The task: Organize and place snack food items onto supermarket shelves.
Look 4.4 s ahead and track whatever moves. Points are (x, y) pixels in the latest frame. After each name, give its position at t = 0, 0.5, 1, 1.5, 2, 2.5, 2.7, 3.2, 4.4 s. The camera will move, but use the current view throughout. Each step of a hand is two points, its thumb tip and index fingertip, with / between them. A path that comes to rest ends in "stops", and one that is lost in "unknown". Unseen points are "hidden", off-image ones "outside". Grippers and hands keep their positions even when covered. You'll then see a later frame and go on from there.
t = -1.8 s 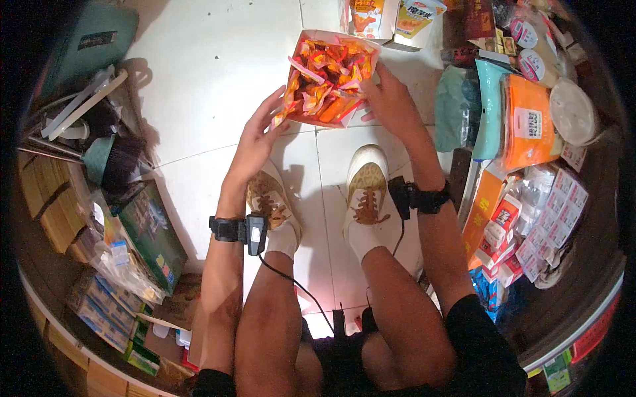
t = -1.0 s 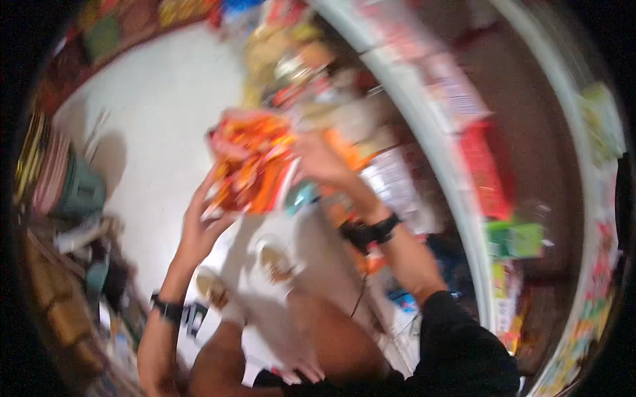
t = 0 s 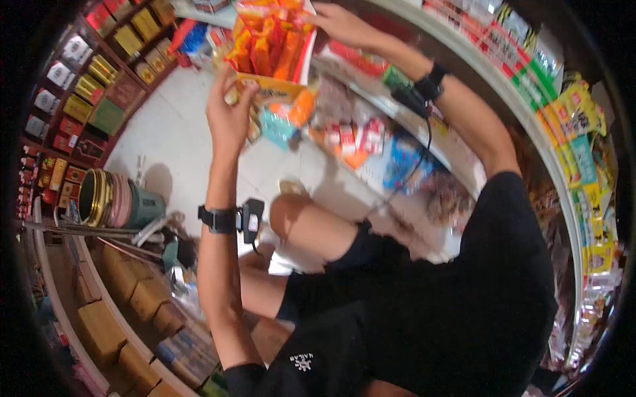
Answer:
yellow display box of orange snack sticks: (270, 48) (235, 97) (259, 49) outside outside outside outside outside hidden
left hand: (247, 68)/(222, 49) (231, 133)/(210, 109) (244, 78)/(210, 60) outside unknown
right hand: (285, 2)/(286, 6) (255, 73)/(260, 65) outside unknown

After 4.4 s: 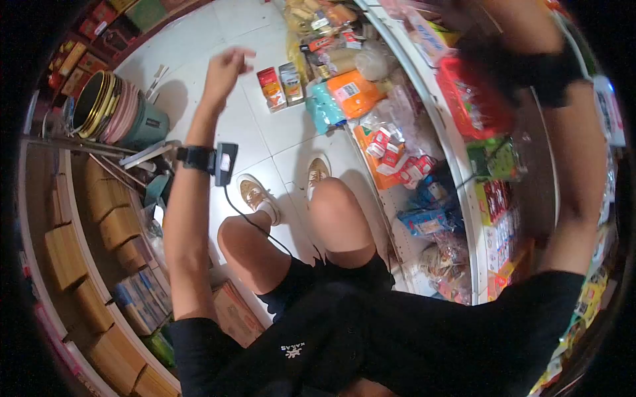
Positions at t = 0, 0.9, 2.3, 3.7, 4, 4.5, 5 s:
red and white display box of red snack packets: (270, 87) (273, 111) (277, 136) stops
left hand: (238, 66)/(247, 63) (260, 140)/(255, 136) (267, 152)/(264, 147) stops
right hand: (310, 15)/(310, 7) (274, 133)/(273, 129) (270, 129)/(270, 125) (271, 123)/(266, 114) stops

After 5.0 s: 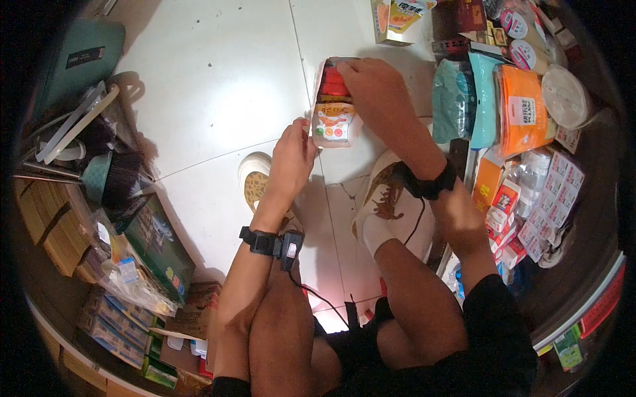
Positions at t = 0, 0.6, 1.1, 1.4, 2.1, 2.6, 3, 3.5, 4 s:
right hand: (348, 80)/(347, 66) (336, 86)/(337, 79) (355, 94)/(347, 72) (344, 88)/(340, 72) (341, 84)/(339, 70) (341, 89)/(342, 79) (351, 80)/(348, 69) (349, 91)/(346, 78) (347, 85)/(351, 79)

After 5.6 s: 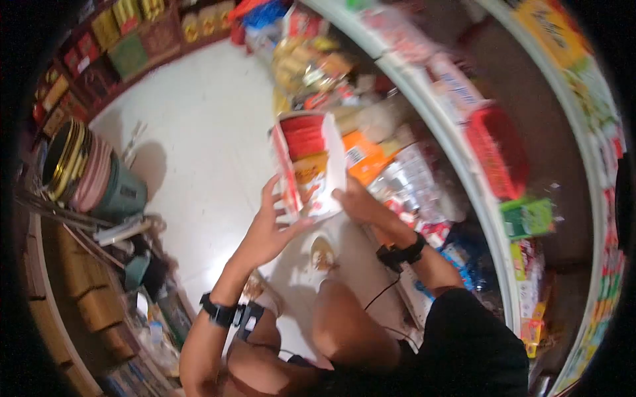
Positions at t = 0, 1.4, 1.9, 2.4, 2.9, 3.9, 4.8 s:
red and white display box of red snack packets: (308, 165) (410, 71) hidden hidden outside (515, 8) hidden
left hand: (309, 214)/(283, 173) (414, 11)/(361, 2) unknown
right hand: (332, 192)/(322, 184) (451, 40)/(450, 25) unknown

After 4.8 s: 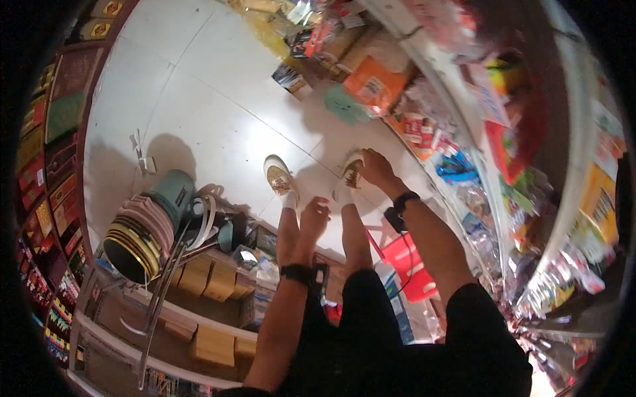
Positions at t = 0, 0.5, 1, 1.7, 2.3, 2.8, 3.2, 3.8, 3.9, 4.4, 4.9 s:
display box of yellow and white konjac snack packets: (291, 77) (287, 79) (280, 132) (290, 168) (294, 192) (309, 191) (386, 197) hidden hidden hidden hidden
left hand: (325, 206)/(327, 201) (308, 191)/(310, 188) (290, 159)/(249, 144) (322, 214)/(237, 92) (333, 213)/(254, 127) (336, 199)/(268, 122) (377, 209)/(297, 65) unknown
right hand: (355, 162)/(359, 152) (290, 102)/(294, 95) (304, 166)/(305, 163) (354, 120)/(314, 88) (341, 154)/(315, 115) (354, 145)/(329, 115) (438, 224)/(434, 51) unknown

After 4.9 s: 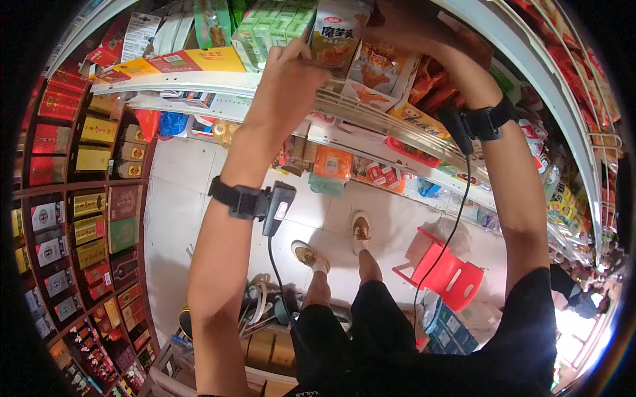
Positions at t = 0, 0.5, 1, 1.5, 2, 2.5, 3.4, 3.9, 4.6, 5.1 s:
small red plastic chair: (441, 270) (441, 270) (441, 270) (441, 270) (441, 270) (441, 270) (441, 270) (441, 270) (441, 270) (455, 277)
left hand: (306, 80)/(320, 72) (320, 97)/(332, 77) (284, 98)/(305, 76) (341, 103)/(341, 90) (366, 99)/(375, 92) (391, 109)/(394, 99) (492, 160)/(500, 144) (497, 167)/(506, 153) (409, 293)/(409, 290) (424, 302)/(423, 300)
right hand: (356, 26)/outside (381, 90)/(373, 74) (388, 115)/(377, 97) (405, 175)/(400, 159) (456, 138)/(450, 124) (484, 156)/(482, 133) (520, 209)/(532, 196) (490, 229)/(501, 215) (446, 305)/(455, 300) (463, 297)/(467, 296)

